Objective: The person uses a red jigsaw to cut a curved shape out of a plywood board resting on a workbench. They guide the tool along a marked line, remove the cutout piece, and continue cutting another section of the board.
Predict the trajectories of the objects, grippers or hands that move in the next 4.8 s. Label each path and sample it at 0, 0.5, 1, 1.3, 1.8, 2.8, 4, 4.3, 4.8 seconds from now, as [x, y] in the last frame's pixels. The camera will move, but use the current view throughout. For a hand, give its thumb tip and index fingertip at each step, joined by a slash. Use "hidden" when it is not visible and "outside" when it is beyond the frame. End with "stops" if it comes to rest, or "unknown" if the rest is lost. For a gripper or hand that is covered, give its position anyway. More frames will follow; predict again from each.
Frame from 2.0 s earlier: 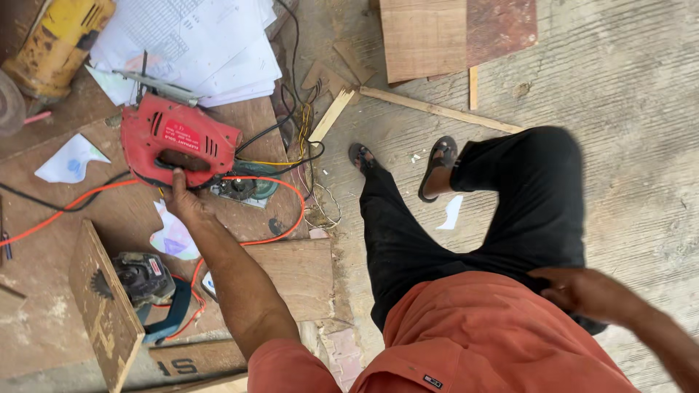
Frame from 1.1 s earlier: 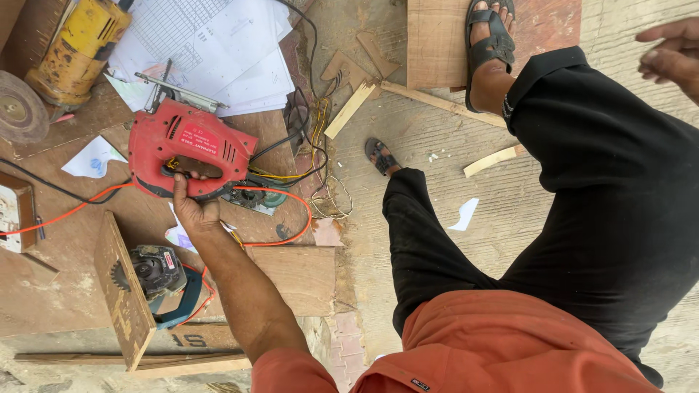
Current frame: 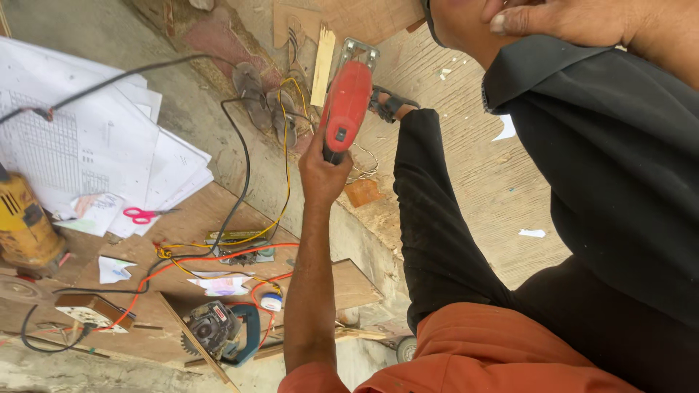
red jigsaw: [347, 104] [339, 116] [342, 121] [345, 123] [344, 129] [350, 131] [358, 127] [360, 127] [364, 126]
left hand: [346, 153]/[331, 126] [339, 164]/[327, 140] [343, 172]/[332, 141] [351, 178]/[339, 142] [350, 183]/[338, 161] [357, 182]/[345, 164] [367, 180]/[355, 162] [371, 179]/[358, 166] [377, 177]/[363, 165]
right hand: [509, 23]/[515, 25] [482, 38]/[472, 5] [469, 57]/[453, 12] [474, 59]/[462, 18] [482, 57]/[463, 11] [489, 58]/[473, 18] [504, 58]/[479, 26] [510, 57]/[487, 25] [516, 57]/[495, 23]

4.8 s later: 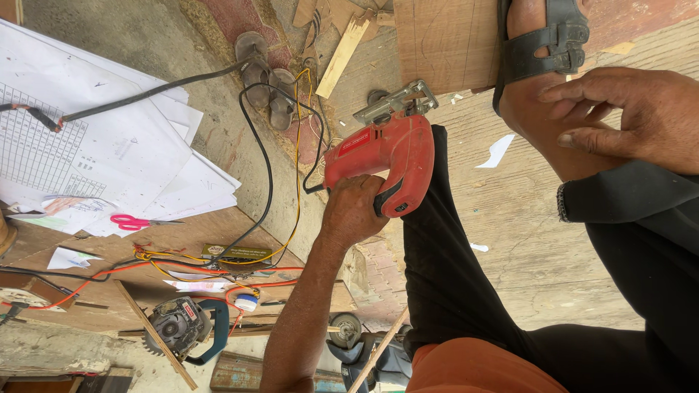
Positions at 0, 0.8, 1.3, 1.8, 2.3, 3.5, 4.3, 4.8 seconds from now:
red jigsaw: [389, 153] [392, 151] [395, 152] [397, 153] [398, 153] [407, 153] [414, 152] [416, 152]
left hand: [391, 207]/[381, 193] [397, 210]/[385, 194] [400, 210]/[388, 194] [404, 210]/[391, 193] [404, 210]/[392, 193] [419, 211]/[408, 193] [426, 211]/[414, 192] [429, 211]/[415, 195]
right hand: [562, 141]/[551, 99] [572, 141]/[558, 100] [575, 139]/[558, 97] [587, 135]/[568, 96] [597, 136]/[578, 96] [596, 140]/[579, 102] [603, 141]/[586, 102] [608, 143]/[589, 104]

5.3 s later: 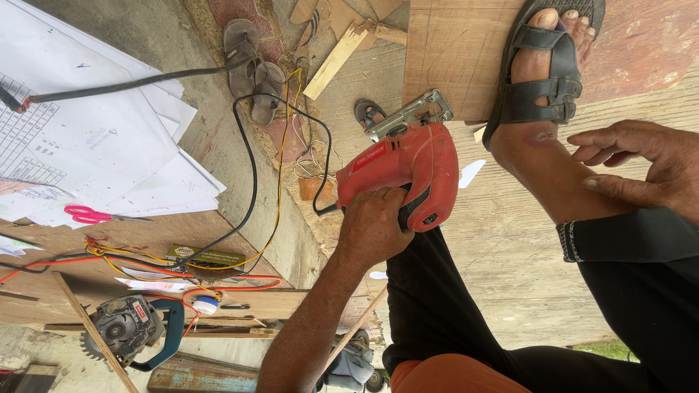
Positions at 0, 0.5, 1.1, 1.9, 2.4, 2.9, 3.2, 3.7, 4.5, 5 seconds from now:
red jigsaw: [406, 163] [411, 168] [422, 171] [440, 173] [455, 174] [463, 177] [466, 174] [459, 181] [462, 165] [464, 164]
left hand: [412, 225]/[402, 206] [420, 229]/[408, 211] [438, 230]/[421, 213] [461, 228]/[441, 219] [483, 225]/[460, 220] [494, 227]/[468, 219] [493, 228]/[472, 218] [486, 236]/[467, 220] [495, 218]/[477, 207] [503, 218]/[481, 205]
right hand: [586, 182]/[572, 143] [592, 189]/[582, 148] [603, 192]/[593, 150] [624, 191]/[610, 149] [646, 191]/[630, 149] [653, 191]/[637, 144] [650, 186]/[635, 138] [639, 196]/[620, 146] [534, 237]/[479, 159] [515, 231]/[451, 166]

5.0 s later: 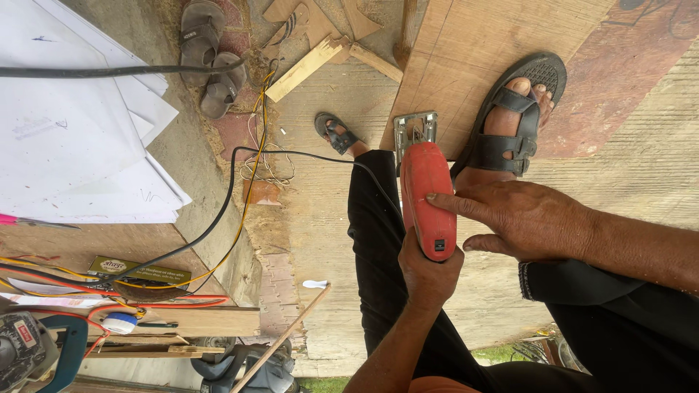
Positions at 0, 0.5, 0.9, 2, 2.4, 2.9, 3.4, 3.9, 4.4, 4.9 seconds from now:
red jigsaw: [426, 190] [426, 190] [424, 189] [420, 186] [416, 186] [408, 183] [403, 180] [398, 177] [395, 174] [392, 169]
left hand: [456, 244]/[437, 230] [455, 246]/[438, 228] [454, 243]/[435, 224] [444, 242]/[425, 226] [440, 244]/[421, 229] [427, 242]/[410, 223] [418, 242]/[401, 224] [413, 239]/[397, 222] [405, 235]/[389, 218] [398, 239]/[389, 211]
right hand: [470, 258]/[420, 193] [462, 251]/[409, 186] [460, 244]/[406, 193] [455, 241]/[409, 186] [452, 241]/[410, 181] [446, 239]/[414, 170] [440, 236]/[415, 160] [436, 233]/[420, 159] [436, 230]/[423, 157] [434, 231]/[427, 157]

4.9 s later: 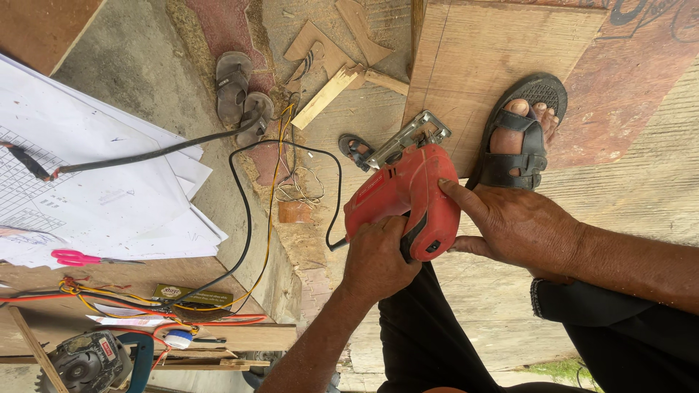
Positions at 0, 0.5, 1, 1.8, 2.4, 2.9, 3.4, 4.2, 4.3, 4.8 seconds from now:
red jigsaw: [410, 189] [405, 189] [402, 188] [404, 187] [406, 184] [409, 185] [411, 182] [413, 178] stops
left hand: [421, 257]/[410, 230] [410, 254]/[401, 232] [405, 255]/[397, 232] [406, 254]/[397, 232] [409, 255]/[401, 232] [413, 253]/[404, 230] [416, 250]/[408, 227] stops
right hand: [453, 250]/[440, 177] [450, 248]/[444, 176] [452, 249]/[448, 178] [455, 248]/[452, 178] [459, 245]/[456, 177] [463, 245]/[459, 174] [465, 242]/[463, 172] [468, 239]/[468, 171] stops

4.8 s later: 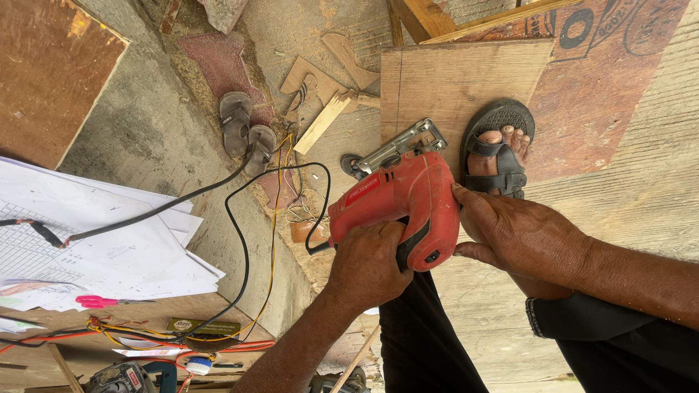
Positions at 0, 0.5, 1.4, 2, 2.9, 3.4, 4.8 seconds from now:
red jigsaw: [403, 196] [405, 194] [407, 187] [395, 177] [355, 247] [376, 229] [375, 239]
left hand: [410, 267]/[401, 240] [413, 262]/[405, 237] [414, 248]/[407, 211] [380, 231]/[380, 203] [356, 297]/[348, 277] [371, 283]/[369, 246] [379, 293]/[373, 262]
right hand: [459, 255]/[455, 186] [462, 252]/[459, 181] [456, 236]/[456, 169] [488, 189]/[506, 135] [493, 200]/[502, 161] [486, 207]/[488, 170] unknown

